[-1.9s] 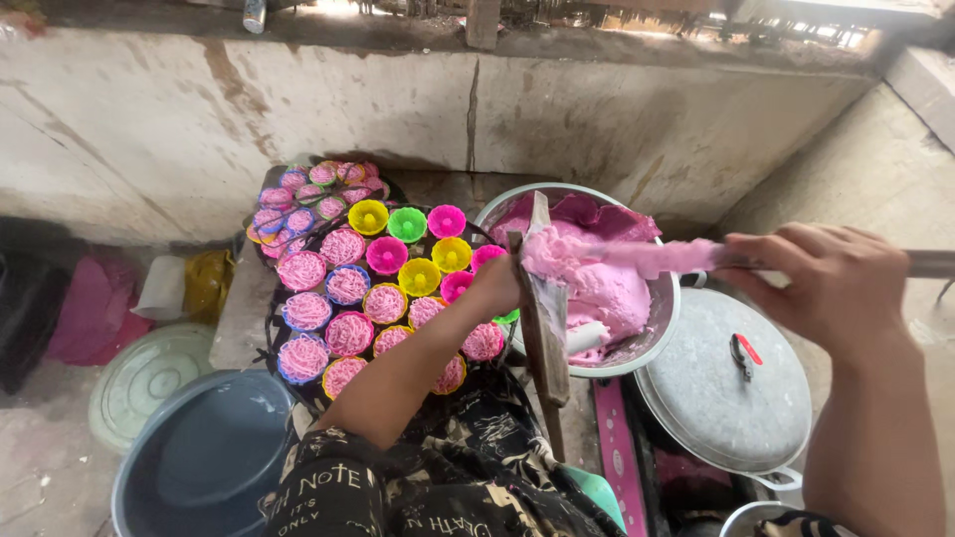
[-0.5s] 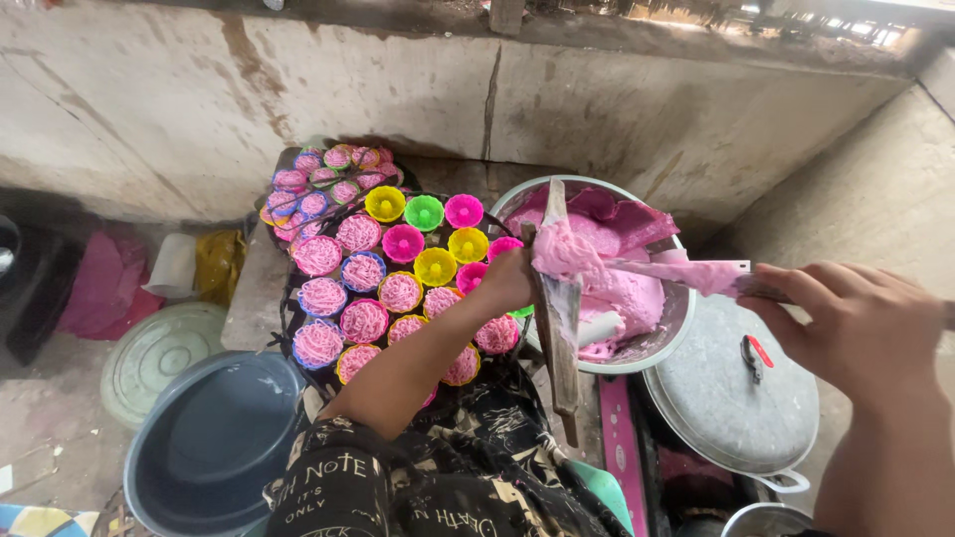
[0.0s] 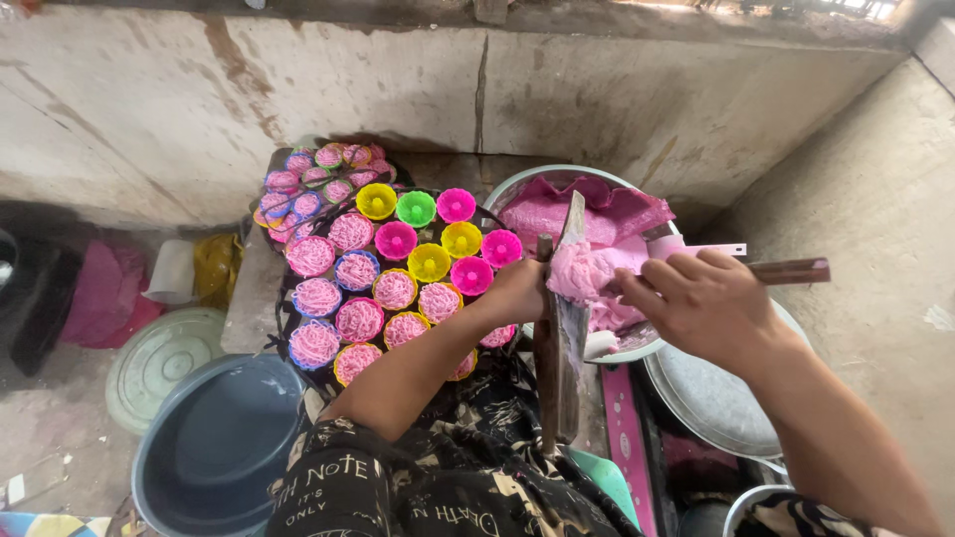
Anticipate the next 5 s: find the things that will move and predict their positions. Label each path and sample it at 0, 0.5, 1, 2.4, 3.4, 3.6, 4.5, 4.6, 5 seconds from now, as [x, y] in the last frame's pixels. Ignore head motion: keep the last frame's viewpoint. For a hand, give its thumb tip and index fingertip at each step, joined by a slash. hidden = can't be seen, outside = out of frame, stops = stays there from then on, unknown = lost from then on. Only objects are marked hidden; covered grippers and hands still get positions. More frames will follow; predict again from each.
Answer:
wooden dough spatula: [701, 274] [649, 294] [633, 317] hidden hidden hidden [603, 342] stops
wooden press half with metal barrel: [571, 298] [559, 276] [550, 258] [315, 231] [432, 285] [451, 286] [611, 295] [618, 298] [637, 281]
wooden press half with white plunger: [546, 343] [546, 322] [556, 341] [462, 320] [458, 224] [480, 224] [656, 263] [658, 264] [678, 254]
left hand: [555, 295]/[551, 286] [555, 281]/[553, 265] [548, 264]/[543, 254] [361, 234]/[385, 192] [438, 316]/[428, 286] [455, 313]/[440, 285] [665, 191]/[590, 147] [672, 195]/[595, 151] [682, 180]/[609, 136]
right hand: [649, 288]/[642, 275] [650, 304]/[665, 285] [642, 319]/[656, 301] [543, 310]/[500, 303] [469, 376]/[469, 244] [490, 359]/[518, 217] [661, 364]/[633, 327] [663, 361]/[637, 328] [681, 342]/[655, 310]

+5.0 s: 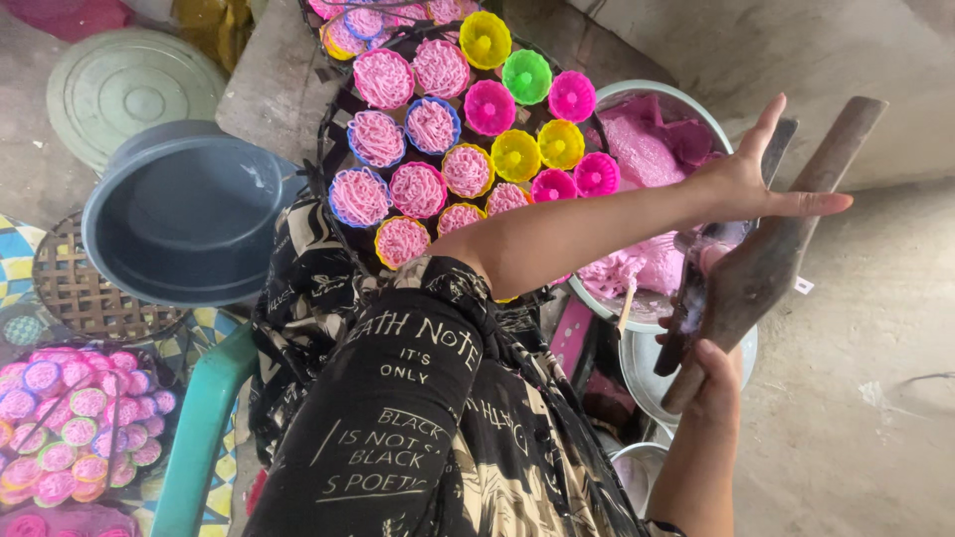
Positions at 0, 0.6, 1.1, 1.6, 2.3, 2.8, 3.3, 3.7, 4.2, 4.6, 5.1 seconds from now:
wooden press half with metal barrel: [701, 268] [703, 214] [678, 228] [599, 153] [600, 151] [584, 141] [601, 79] [559, 96] [553, 82] [531, 79] [555, 93]
wooden press half with white plunger: [761, 265] [822, 256] [817, 232] [682, 120] [654, 128] [628, 125] [671, 58] [604, 72] [590, 66] [563, 63] [586, 84]
left hand: [832, 202]/[776, 95] outside [733, 47]/outside outside outside outside outside outside outside outside outside
right hand: [710, 346]/[693, 298] [766, 363]/[687, 270] [812, 323]/[643, 285] [716, 206]/[624, 209] [693, 227]/[656, 227] [655, 222]/[635, 194] [709, 141]/[620, 152] [659, 146]/[621, 169] [645, 134]/[626, 163] [610, 132]/[596, 152] [638, 147]/[609, 183]

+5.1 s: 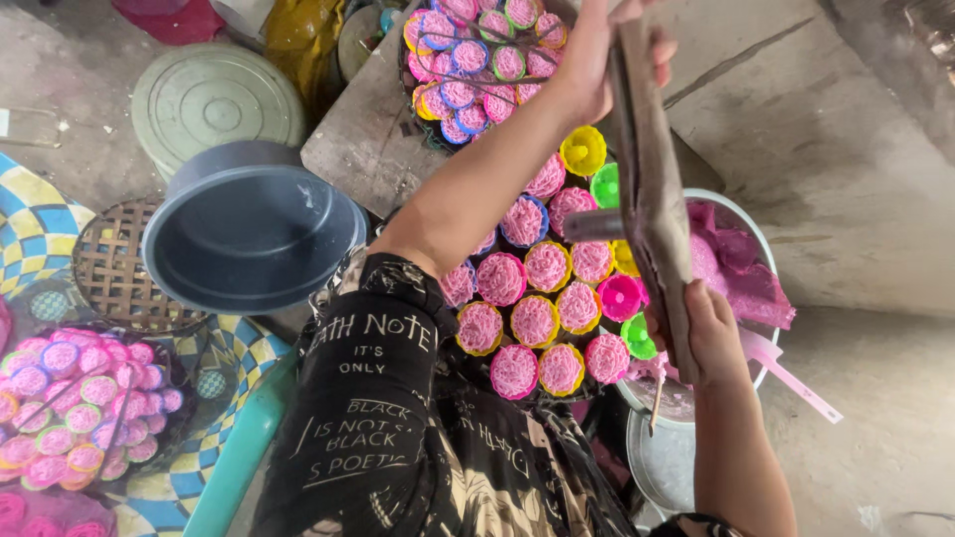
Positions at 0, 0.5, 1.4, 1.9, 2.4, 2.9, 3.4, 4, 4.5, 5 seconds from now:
wooden dough spatula: [657, 400] [657, 400] [657, 400] [645, 396] [638, 393] [705, 405] [640, 375] [706, 406] [834, 463] [922, 512]
wooden press half with metal barrel: [628, 216] [668, 271] [572, 347] [394, 288] [314, 205] [560, 255] [527, 302] [587, 329] [710, 384] [709, 348]
wooden press half with white plunger: [658, 216] [700, 279] outside [636, 373] [521, 238] [640, 344] [590, 363] [615, 392] [648, 397] [642, 388]
left hand: outside/[655, 17] [652, 274]/[643, 255] [563, 357]/[588, 312] [458, 298]/[467, 262] [335, 219]/[366, 193] [590, 252]/[600, 258] [557, 291]/[570, 292] [592, 348]/[605, 317] [699, 371]/[716, 358] [697, 333]/[701, 319]
right hand: [695, 278]/[660, 299] [717, 327]/[668, 315] [749, 492]/[800, 484] [704, 451]/[771, 433] [647, 382]/[649, 387] [704, 393]/[693, 388] [640, 365]/[635, 368] [712, 424]/[697, 418] [850, 491]/[837, 470] [883, 485]/[871, 476]

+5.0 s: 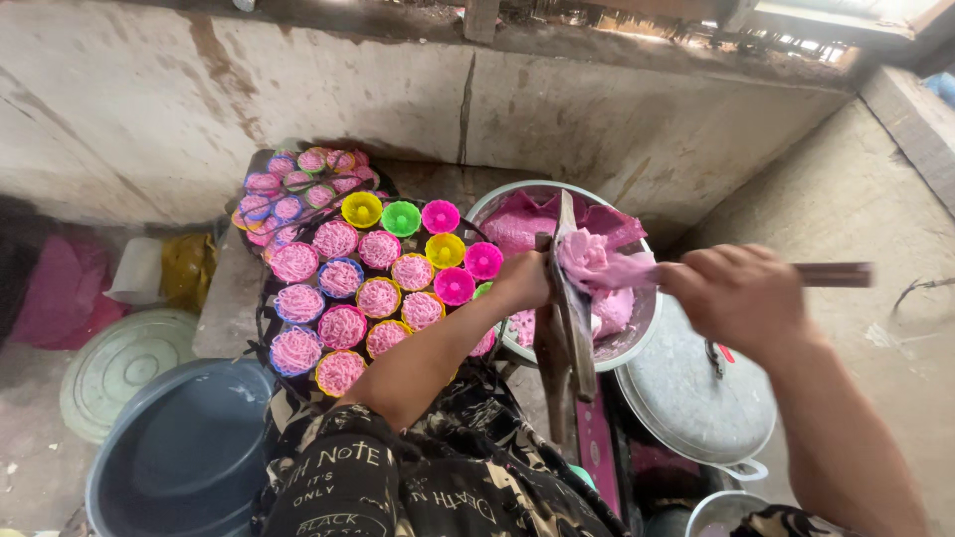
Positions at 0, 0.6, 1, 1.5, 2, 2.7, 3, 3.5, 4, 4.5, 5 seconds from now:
wooden dough spatula: [724, 274] [727, 222] [708, 254] [668, 269] [697, 256] [622, 278] [635, 279] [623, 299] [623, 300] [642, 307] [616, 351]
wooden press half with metal barrel: [571, 283] [570, 261] [569, 268] [545, 253] [579, 283] [585, 274] [551, 256] [547, 252] [539, 249] [516, 238] [431, 254]
wooden press half with white plunger: [552, 351] [551, 319] [545, 331] [561, 340] [552, 335] [565, 334] [559, 345] [555, 333] [547, 347] [547, 341] [542, 361]
left hand: [552, 278]/[551, 268] [562, 263]/[555, 251] [548, 265]/[548, 257] [546, 255]/[538, 249] [561, 286]/[557, 274] [566, 269]/[558, 264] [542, 261]/[538, 252] [544, 259]/[540, 253] [534, 260]/[533, 257] [523, 248]/[515, 228] [491, 295]/[492, 258]
right hand: [682, 276]/[669, 275] [682, 236]/[695, 225] [667, 266]/[668, 257] [683, 283]/[695, 264] [634, 273]/[654, 268] [627, 281]/[626, 275] [658, 305]/[663, 300] [627, 311]/[636, 303] [631, 314]/[637, 308] [651, 324]/[657, 322] [631, 360]/[529, 371]

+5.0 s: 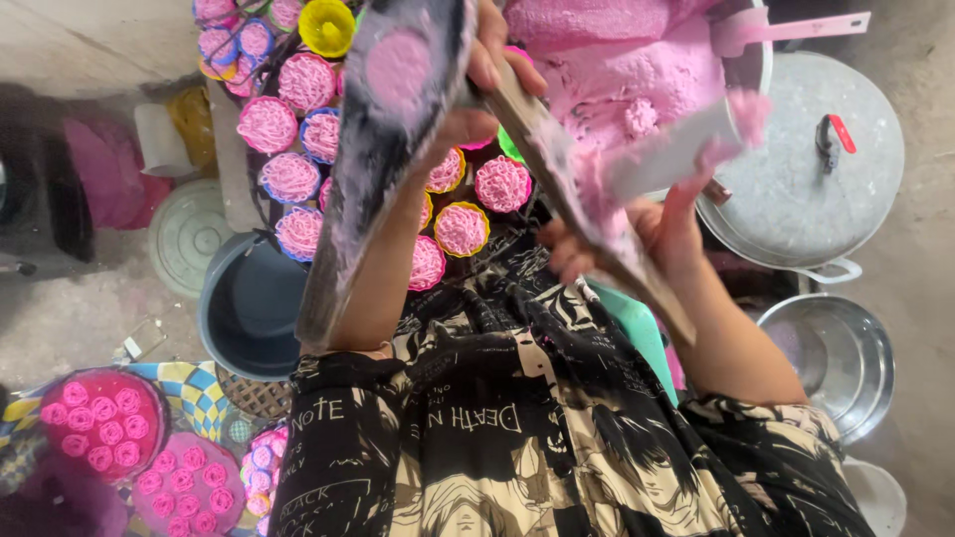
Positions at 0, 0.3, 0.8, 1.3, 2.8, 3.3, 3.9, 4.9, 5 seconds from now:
wooden press half with metal barrel: [397, 78] [298, 259] [385, 210] [359, 241] hidden hidden [226, 342] [503, 162] [471, 154]
wooden press half with white plunger: [582, 201] [649, 217] [483, 82] [302, 197] [238, 359] [263, 352] [278, 316] [565, 38] [512, 42]
round woven tray of colorful molds: [385, 149] [385, 149] [385, 149] [385, 149] [392, 126] [369, 144] [340, 143] stops
left hand: [497, 127]/[490, 66] [388, 228]/[334, 147] [418, 233]/[395, 196] [393, 254]/[364, 218] [280, 301]/[247, 276] [287, 296]/[248, 269] [309, 309]/[255, 264] outside outside
right hand: [708, 177]/[570, 207] [758, 275]/[573, 283] [497, 264]/[523, 88] [395, 319]/[326, 214] [573, 144]/[557, 155] [560, 193]/[547, 201] [574, 183]/[564, 188] [775, 156]/[607, 238] [691, 150]/[586, 204]

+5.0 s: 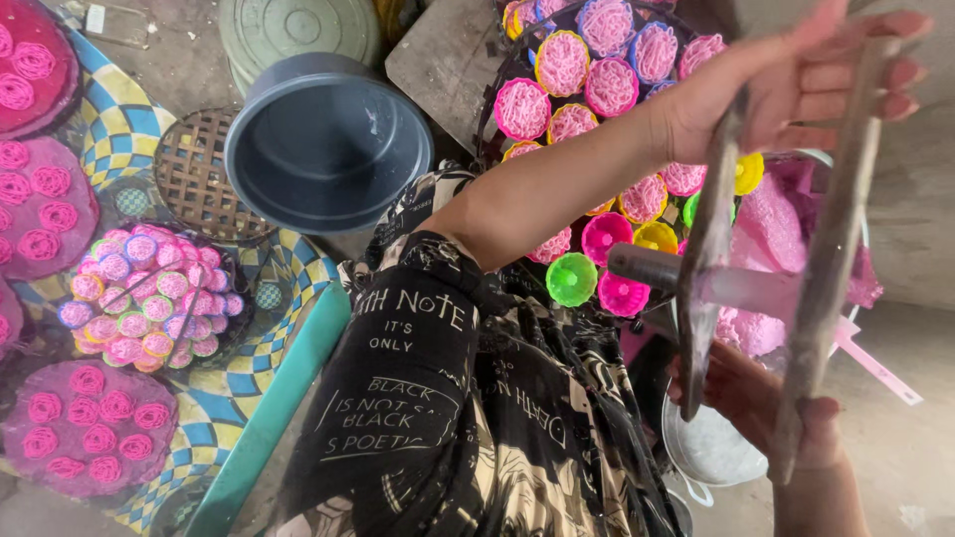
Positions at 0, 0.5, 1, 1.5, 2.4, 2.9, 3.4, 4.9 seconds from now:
wooden press half with metal barrel: [704, 272] [667, 260] [688, 265] [674, 267] [625, 288] [628, 297] [626, 305] [765, 349]
wooden press half with white plunger: [828, 261] [746, 251] [743, 262] [723, 264] [672, 280] [666, 297] [658, 299] outside
left hand: [813, 25]/[904, 36] outside/[765, 35] outside/[759, 56] outside/[735, 66] [602, 30]/[713, 43] [617, 56]/[705, 99] [612, 56]/[686, 120] [699, 338]/[712, 324]
right hand: [841, 413]/[692, 351] [772, 382]/[677, 320] [759, 381]/[704, 348] [738, 382]/[690, 346] [707, 376]/[658, 372] [696, 388]/[665, 389] [681, 394]/[657, 391] [878, 431]/[951, 423]

